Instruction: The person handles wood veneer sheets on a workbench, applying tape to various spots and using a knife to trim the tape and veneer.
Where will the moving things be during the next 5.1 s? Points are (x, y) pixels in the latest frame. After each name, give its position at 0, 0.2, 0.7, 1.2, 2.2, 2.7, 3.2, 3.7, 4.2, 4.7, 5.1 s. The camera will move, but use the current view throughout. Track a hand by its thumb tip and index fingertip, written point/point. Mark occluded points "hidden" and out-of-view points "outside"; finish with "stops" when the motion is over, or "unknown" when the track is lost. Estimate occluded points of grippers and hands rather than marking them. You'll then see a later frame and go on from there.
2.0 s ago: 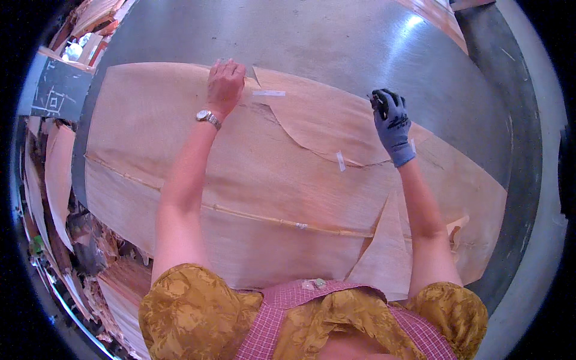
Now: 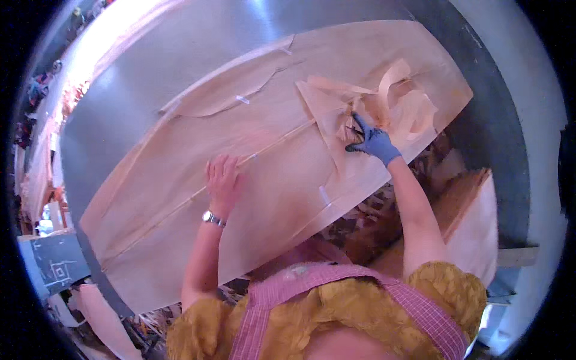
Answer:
taped pale veneer sheet: (275, 153) (275, 153) (275, 153) (275, 153) (275, 153) (132, 257) (93, 302) (105, 278) (127, 286) outside outside
long bamboo stick: (239, 164) (239, 164) (181, 208) (184, 283) (108, 278) (68, 238) (97, 265) (125, 311) hidden hidden hidden
small knife: (353, 130) (353, 131) hidden hidden hidden hidden hidden hidden (143, 328) outside outside
curled veneer scrap: (360, 121) (354, 116) (368, 254) (236, 310) hidden hidden hidden hidden hidden hidden hidden
left hand: (245, 169)/(241, 153) (216, 203)/(210, 187) (166, 221)/(162, 212) (173, 279)/(172, 274) (101, 242)/(105, 238) (92, 219)/(91, 212) (59, 257)/(62, 252) (75, 228)/(79, 227) (97, 242)/(100, 240) (153, 332)/(154, 330) outside
right hand: (357, 155)/(367, 118) (350, 142)/(355, 125) (343, 278)/(355, 267) (233, 320)/(240, 315) (125, 319)/(125, 313) (111, 307)/(115, 304) (126, 321)/(131, 323) (127, 315)/(136, 319) (137, 323)/(139, 320) outside outside

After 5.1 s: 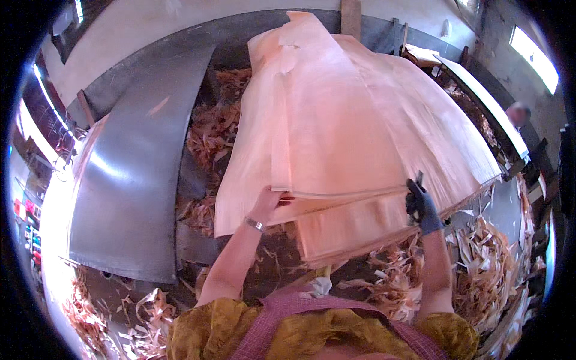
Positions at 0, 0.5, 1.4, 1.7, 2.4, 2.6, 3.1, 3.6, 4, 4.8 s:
taped pale veneer sheet: (315, 121) (364, 120) (373, 119) (377, 121) (365, 148) (371, 158) (371, 170) (373, 183) (370, 149) (413, 131)
long bamboo stick: hidden hidden hidden hidden hidden hidden hidden hidden (446, 226) (461, 198)
small knife: (419, 181) (460, 174) (451, 191) (449, 195) (444, 202) (442, 202) (445, 209) hidden hidden hidden
left hand: (284, 188)/(291, 193) (306, 214)/(311, 216) unknown
right hand: (414, 183)/(416, 192) (453, 177)/(452, 179) (447, 192)/(446, 194) (444, 196)/(444, 197) (440, 204)/(441, 200) (439, 205)/(440, 200) (440, 212)/(441, 206) (440, 209)/(441, 206) (448, 239)/(450, 239) (461, 207)/(461, 211)

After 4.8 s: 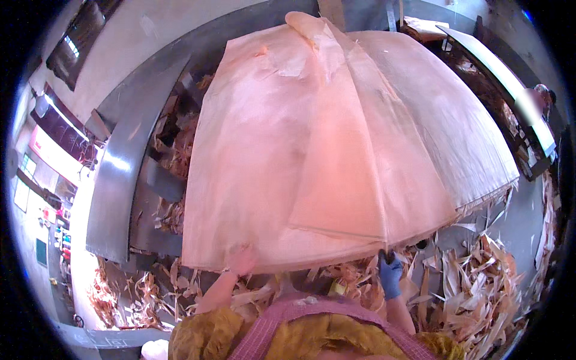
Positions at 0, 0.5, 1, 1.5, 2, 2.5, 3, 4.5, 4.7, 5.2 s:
taped pale veneer sheet: (301, 144) (311, 139) (297, 122) (297, 122) (297, 122) (297, 122) (297, 122) (297, 122) (297, 122) hidden
long bamboo stick: (386, 238) (418, 169) (274, 189) (271, 184) (241, 183) (331, 153) (310, 166) (117, 191) (98, 194) (73, 210)
small knife: hidden hidden hidden hidden hidden (382, 252) hidden (173, 234) (146, 231) hidden
left hand: (253, 260)/(248, 247) (251, 260)/(250, 250) (253, 255)/(252, 244) (254, 275)/(248, 262) (262, 288)/(254, 275) (263, 293)/(257, 280) (267, 288)/(262, 276) (68, 293)/(56, 290) (59, 288)/(49, 290) unknown
right hand: (380, 253)/(383, 257) (421, 274)/(424, 279) (357, 282)/(362, 283) (350, 258)/(357, 256) (361, 263)/(366, 258) (375, 254)/(379, 254) (349, 253)/(353, 253) (170, 235)/(173, 236) (146, 239)/(149, 236) (101, 240)/(104, 241)

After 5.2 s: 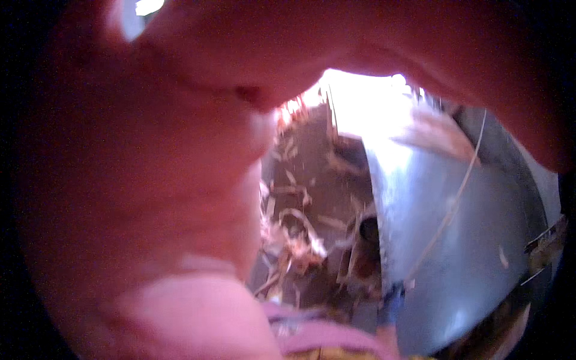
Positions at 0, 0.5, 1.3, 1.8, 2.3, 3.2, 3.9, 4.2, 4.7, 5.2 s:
long bamboo stick: (457, 196) (480, 179) (403, 95) (436, 107) (410, 103) (378, 112) stops
small knife: hidden hidden (347, 169) hidden hidden (317, 170) (316, 169) (315, 169) (314, 169) (358, 149)
dark-streaked torn veneer sheet: (405, 121) (405, 121) (405, 121) (405, 121) (405, 121) (395, 129) (394, 132) (393, 132) (397, 127) (401, 117)
left hand: (408, 329)/(134, 85) (42, 127)/(79, 38) (295, 126)/(302, 129) (300, 109)/(302, 111) (335, 112)/(337, 116) (332, 119)/(334, 124) (330, 141)/(344, 149) (335, 142)/(343, 148) (345, 133)/(343, 135) (342, 127)/(341, 131)
right hand: (399, 280)/(394, 279) (380, 291)/(369, 293) (344, 161)/(350, 171) (356, 205)/(352, 218) (325, 213)/(318, 218) (322, 167)/(318, 163) (334, 147)/(332, 146) (333, 146)/(335, 148) (315, 164)/(312, 167) (355, 140)/(354, 151)

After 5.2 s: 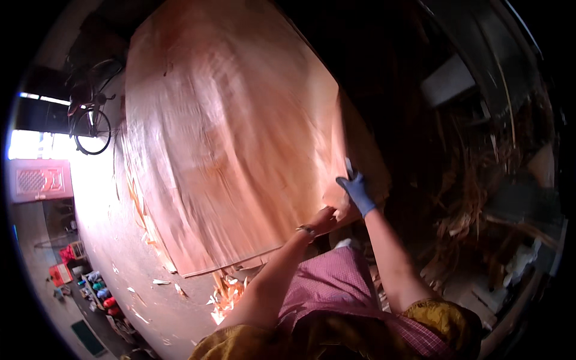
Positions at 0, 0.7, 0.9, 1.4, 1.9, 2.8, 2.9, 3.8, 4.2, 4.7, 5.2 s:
small knife: (348, 166) (217, 225) (207, 238) (284, 213) (287, 215) (262, 215) (271, 213) (291, 210) (286, 202) (283, 190) (276, 189)
dark-streaked torn veneer sheet: (229, 130) (155, 140) (148, 149) (173, 160) (173, 173) (155, 204) (157, 202) (177, 149) (187, 137) (202, 138) (213, 136)
left hand: (330, 212)/(332, 209) (204, 182)/(211, 187) (191, 201)/(199, 205) (213, 224)/(209, 226) (214, 239)/(205, 238) (163, 272)/(166, 273) (162, 264)/(166, 266) (260, 253)/(258, 241) (201, 208)/(193, 208) (192, 195)/(188, 194) (243, 162)/(241, 158)
right hand: (338, 179)/(349, 171) (217, 237)/(217, 220) (208, 251)/(207, 235) (274, 221)/(288, 207) (277, 223)/(288, 214) (253, 226)/(258, 213) (263, 228)/(270, 214) (285, 219)/(289, 217) (276, 210)/(284, 200) (276, 200)/(284, 196) (274, 204)/(277, 199)

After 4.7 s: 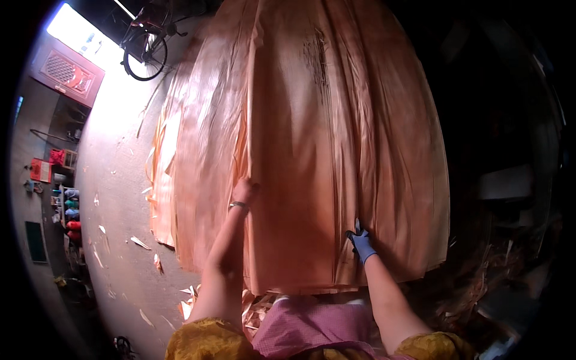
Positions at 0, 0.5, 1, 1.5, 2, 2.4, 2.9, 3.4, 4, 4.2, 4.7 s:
small knife: (357, 226) (368, 226) (384, 225) (411, 223) (539, 240) (555, 208) hidden hidden hidden hidden hidden
dark-streaked torn veneer sheet: (301, 130) (313, 134) (321, 126) (355, 96) (498, 151) (519, 139) (506, 74) (463, 59) (413, 30) (410, 32) outside
left hand: (257, 186)/(251, 182) (337, 180)/(336, 175) (304, 207)/(301, 212) (330, 195)/(343, 200) (493, 234)/(490, 240) (519, 194)/(519, 191) (557, 154)/(552, 160) (445, 66)/(440, 78) (367, 12)/(349, 21) (366, 20)/(354, 25) outside
right hand: (347, 232)/(354, 231) (340, 235)/(340, 229) (351, 238)/(353, 236) (390, 238)/(391, 220) (532, 258)/(533, 237) (553, 222)/(550, 208) unknown

